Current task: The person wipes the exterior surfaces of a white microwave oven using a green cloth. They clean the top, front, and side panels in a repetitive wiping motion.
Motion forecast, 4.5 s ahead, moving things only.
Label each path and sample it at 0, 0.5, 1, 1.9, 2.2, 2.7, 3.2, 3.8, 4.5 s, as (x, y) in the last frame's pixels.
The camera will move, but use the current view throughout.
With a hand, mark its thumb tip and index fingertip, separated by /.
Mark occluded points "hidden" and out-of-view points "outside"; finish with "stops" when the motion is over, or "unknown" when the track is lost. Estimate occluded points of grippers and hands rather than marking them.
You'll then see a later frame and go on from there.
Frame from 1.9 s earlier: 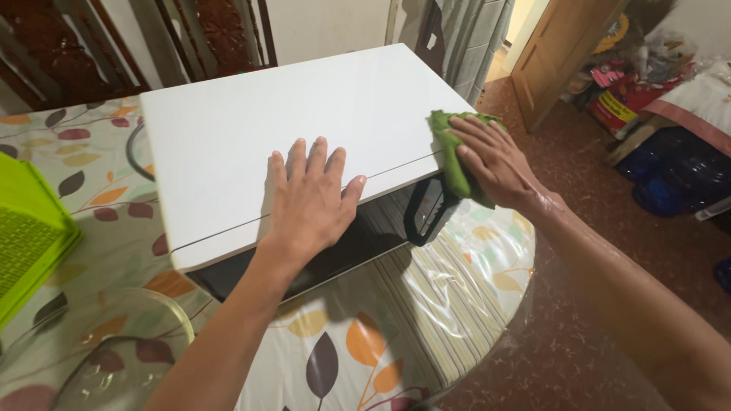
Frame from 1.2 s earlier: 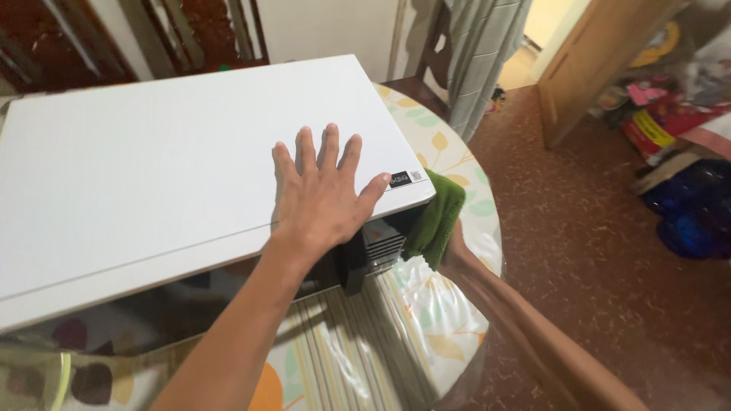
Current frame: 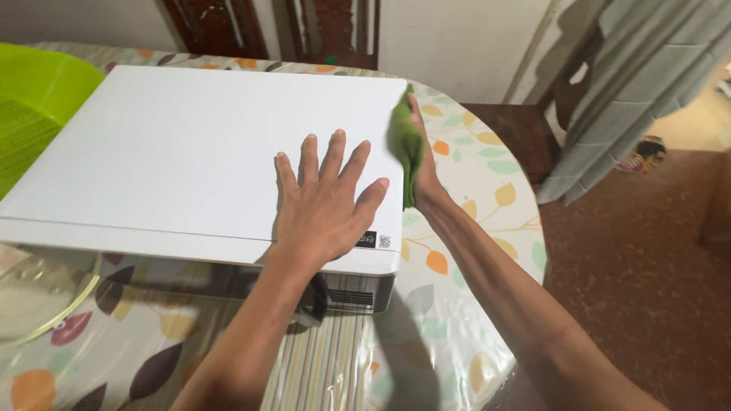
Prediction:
green cloth: (405, 146) (403, 159) (406, 227) (404, 207) (405, 180) (383, 197) (397, 205) (397, 143) (403, 155)
left hand: (382, 185)/(361, 143) (391, 174)/(367, 129) (391, 170)/(365, 130) (392, 180)/(366, 140) (388, 180)/(364, 147) (361, 191)/(356, 153) (372, 187)/(363, 176) (384, 182)/(377, 170) (389, 185)/(383, 172)
right hand: (410, 125)/(409, 100) (416, 136)/(408, 107) (402, 212)/(400, 191) (415, 193)/(410, 161) (419, 152)/(403, 130) (393, 178)/(384, 142) (404, 208)/(384, 168) (397, 122)/(379, 119) (403, 126)/(383, 129)

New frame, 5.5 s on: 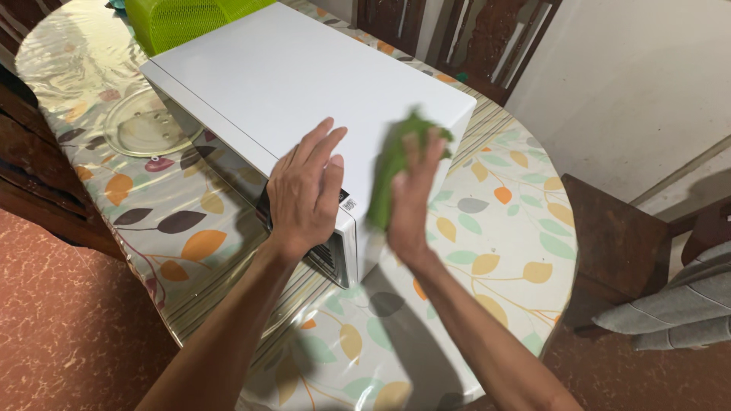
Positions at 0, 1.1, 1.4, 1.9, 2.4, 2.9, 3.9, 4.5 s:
green cloth: (402, 163) (317, 203) (288, 183) (253, 147) (220, 110) (150, 64) (221, 120) (274, 179)
left hand: (334, 160)/(340, 132) (275, 177)/(242, 139) (258, 171)/(220, 136) (278, 182)/(296, 149) (245, 133)/(259, 105) (164, 68)/(176, 55) (248, 164)/(264, 134) (284, 201)/(296, 186)
right hand: (402, 179)/(420, 138) (280, 196)/(248, 163) (247, 154)/(226, 125) (270, 59)/(274, 36) (267, 88)/(271, 53) (269, 105)/(274, 81) (277, 175)/(316, 144) (289, 213)/(310, 172)

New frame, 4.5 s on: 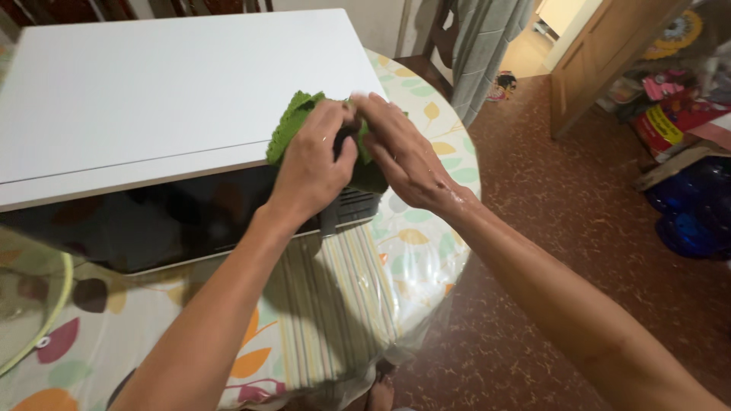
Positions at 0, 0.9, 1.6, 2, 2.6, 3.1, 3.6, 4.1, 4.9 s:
green cloth: (320, 137) (257, 139) (383, 193) (369, 214) (369, 203) (357, 187) (326, 179) (322, 220) (313, 202)
left hand: (350, 141)/(350, 119) (169, 169)/(170, 139) (236, 192)/(259, 149) (239, 190)/(263, 151) (235, 183)/(261, 149) (226, 177)/(259, 143) (222, 177)/(256, 142) stops
right hand: (368, 141)/(354, 97) (262, 161)/(267, 130) (367, 189)/(367, 180) (355, 205)/(342, 192) (356, 198)/(359, 189) (342, 194)/(356, 177) (314, 203)/(330, 186) (313, 217)/(345, 205) (307, 195)/(332, 180)

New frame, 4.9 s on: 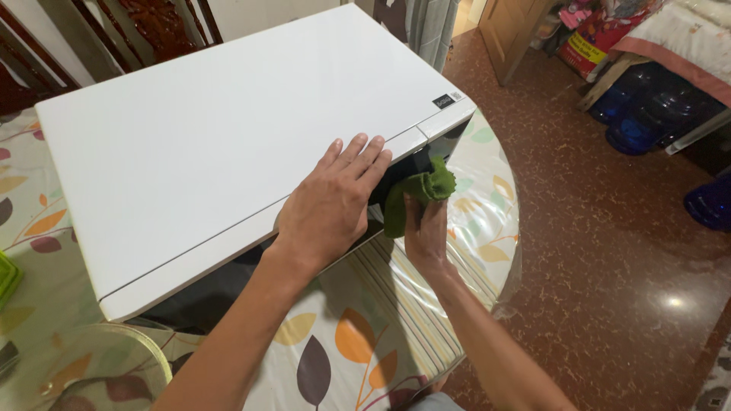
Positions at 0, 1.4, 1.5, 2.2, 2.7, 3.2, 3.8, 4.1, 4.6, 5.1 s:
green cloth: (417, 194) (362, 168) (374, 159) (255, 204) (279, 196) (226, 251) (279, 258) (350, 215) (323, 259) (256, 290)
left hand: (356, 195)/(382, 149) (323, 139)/(306, 125) (359, 140)/(342, 131) (328, 206)/(259, 191) (339, 200)/(273, 175) (267, 247)/(196, 277) (294, 239)/(243, 281) (368, 191)/(312, 226) (319, 253)/(288, 286) (247, 266)/(209, 308)
right hand: (410, 189)/(428, 168) (335, 113)/(315, 99) (345, 81)/(322, 70) (402, 60)/(370, 41) (403, 65)/(367, 50) (400, 61)/(364, 44) (401, 56)/(365, 38) (400, 56)/(365, 37) (398, 56)/(363, 35) (399, 53)/(363, 31)

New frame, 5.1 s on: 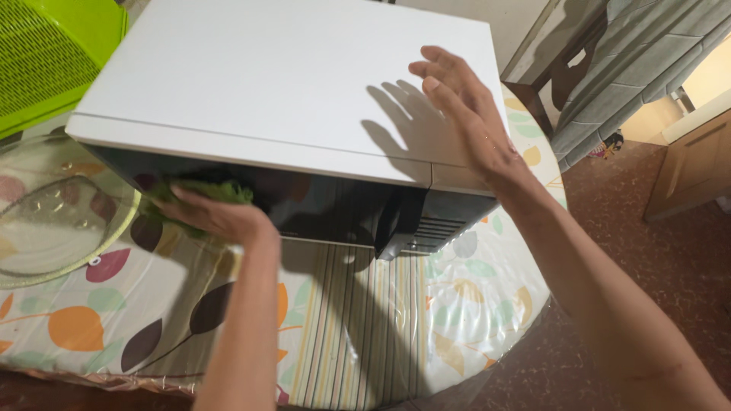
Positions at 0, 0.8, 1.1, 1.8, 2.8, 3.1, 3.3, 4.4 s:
green cloth: (200, 203) (155, 134) (223, 129) (162, 114) (301, 141) (341, 137) (259, 93) (217, 49)
left hand: (204, 179)/(158, 188) (210, 136)/(185, 110) (273, 148)/(261, 123) (218, 110)/(180, 70) (351, 125)/(323, 73) (399, 106)/(371, 57) (312, 55)/(282, 14) (98, 3)/(113, 0)
right hand: (429, 85)/(427, 49) (437, 89)/(436, 51) (434, 87)/(434, 49) (443, 82)/(439, 50) (441, 90)/(444, 47) (443, 88)/(446, 49) (445, 89)/(448, 50) (192, 24)/(195, 3)

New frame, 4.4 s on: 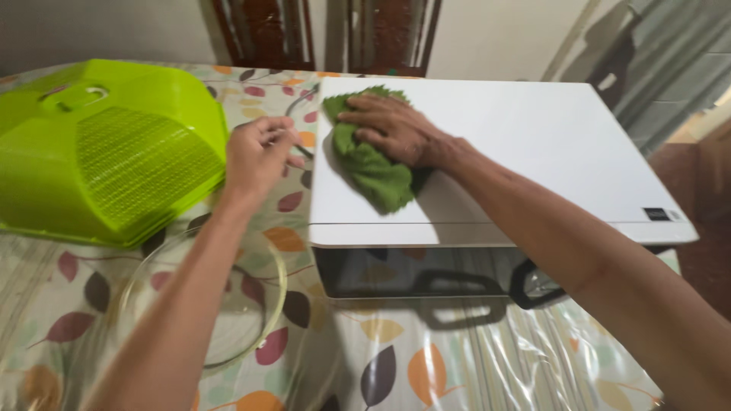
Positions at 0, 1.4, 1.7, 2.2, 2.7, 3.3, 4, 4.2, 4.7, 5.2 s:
green cloth: (372, 146) (350, 135) (356, 163) (503, 190) (341, 182) (484, 167) (401, 116) (487, 130) (448, 176) (422, 217)
left hand: (294, 133)/(292, 125) (297, 113)/(296, 110) (306, 115)/(307, 109) (313, 127)/(307, 110) (281, 114)/(292, 110) (286, 110)/(300, 109) (307, 105)/(307, 99) (315, 116)/(310, 106) (318, 141)/(319, 131) (296, 184)/(300, 171)
right hand: (362, 133)/(345, 113) (329, 119)/(324, 96) (343, 156)/(327, 135) (486, 188)/(480, 147) (321, 179)/(308, 152) (467, 159)/(461, 131) (395, 99)/(390, 82) (482, 118)/(475, 100) (436, 178)/(424, 157) (409, 270)/(389, 213)

